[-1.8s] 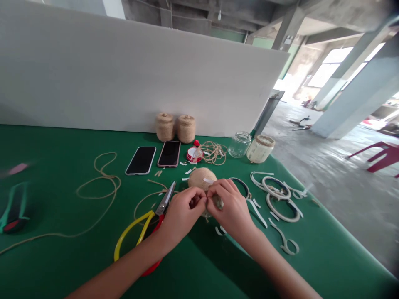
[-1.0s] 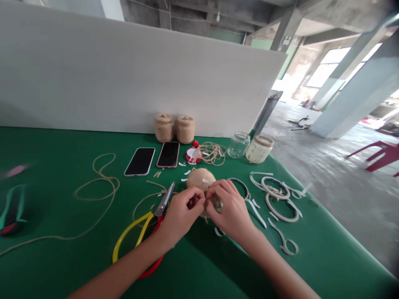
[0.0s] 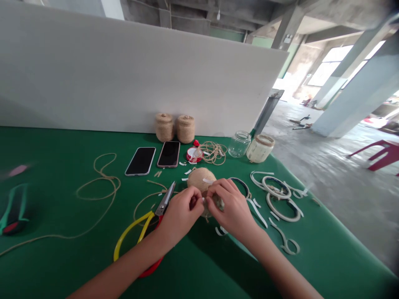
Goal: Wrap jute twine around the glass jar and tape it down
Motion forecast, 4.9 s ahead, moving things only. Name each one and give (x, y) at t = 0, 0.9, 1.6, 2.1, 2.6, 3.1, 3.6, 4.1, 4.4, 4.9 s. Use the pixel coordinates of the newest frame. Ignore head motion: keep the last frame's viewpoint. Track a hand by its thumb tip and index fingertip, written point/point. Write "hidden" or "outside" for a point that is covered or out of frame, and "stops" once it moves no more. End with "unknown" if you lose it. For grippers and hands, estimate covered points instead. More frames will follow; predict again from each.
left hand: (201, 198)/(200, 204) (182, 206)/(195, 197) (191, 211)/(205, 201) (192, 211)/(206, 202) (195, 205)/(209, 199) (196, 205)/(212, 196) (196, 205)/(211, 198) (205, 198)/(206, 197) (205, 195)/(204, 199) (203, 197)/(203, 202)
right hand: (211, 197)/(210, 200) (216, 198)/(210, 198) (213, 195)/(210, 200) (214, 192)/(212, 198) (215, 190)/(212, 196) (215, 190)/(212, 196) (216, 191)/(213, 196) (214, 191)/(213, 196) (213, 194)/(211, 197) (220, 190)/(213, 190)

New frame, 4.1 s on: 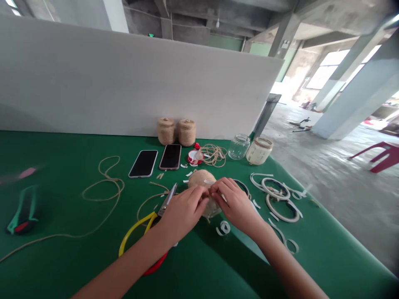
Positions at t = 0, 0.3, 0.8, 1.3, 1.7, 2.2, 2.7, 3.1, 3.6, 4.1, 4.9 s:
twine-wrapped glass jar: (204, 193) (203, 192) (206, 193) (206, 193) (205, 193) (206, 194) (208, 193) (214, 193) stops
left hand: (206, 198)/(207, 198) (206, 195)/(205, 199) (204, 197)/(204, 202) (204, 198)/(204, 203) (205, 198)/(206, 204) (202, 192)/(206, 194) (204, 191)/(208, 193) (210, 187)/(214, 187) (206, 184)/(210, 185) (200, 187)/(209, 188) (201, 191)/(209, 191)
right hand: (215, 192)/(213, 196) (214, 194)/(211, 198) (220, 190)/(214, 191) (216, 193)/(212, 191) (213, 194)/(213, 190) (213, 195)/(216, 191) (216, 194)/(218, 190) (223, 190)/(225, 188) (237, 175)/(231, 176) (227, 210)/(219, 193) (220, 178)/(220, 182)

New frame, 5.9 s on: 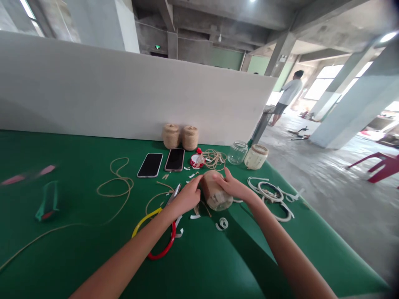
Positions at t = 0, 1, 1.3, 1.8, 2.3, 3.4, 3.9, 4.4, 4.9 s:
twine-wrapped glass jar: (216, 191) (226, 197) (226, 200) (229, 203) stops
left hand: (199, 189)/(206, 175) (201, 180)/(207, 176) (204, 184)/(209, 184) (211, 190)/(218, 189) (216, 188)/(219, 191) (214, 191)/(214, 196) (193, 176)/(188, 182) (216, 185)/(222, 187) (219, 187)/(221, 189)

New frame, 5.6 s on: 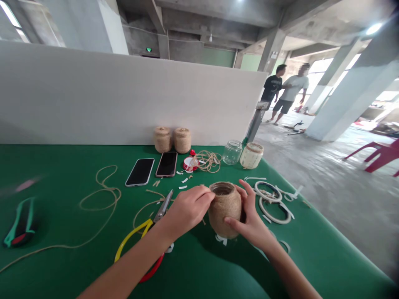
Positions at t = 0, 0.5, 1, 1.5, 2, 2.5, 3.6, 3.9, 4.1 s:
twine-wrapped glass jar: (224, 210) (225, 209) (224, 211) (226, 211) (224, 210) (220, 207) (212, 206) (221, 211) (224, 210)
left hand: (209, 200)/(216, 198) (211, 203)/(217, 197) (200, 201)/(214, 195) (211, 206)/(219, 196) (198, 190)/(209, 176) (207, 191)/(211, 194) (195, 188)/(198, 193) (196, 194)/(201, 202) (191, 196)/(199, 205)
right hand: (227, 217)/(241, 182) (226, 217)/(237, 182) (226, 216)/(241, 180) (227, 216)/(244, 180) (227, 217)/(243, 181) (222, 225)/(236, 182) (215, 234)/(244, 190) (221, 233)/(258, 191) (227, 233)/(259, 187)

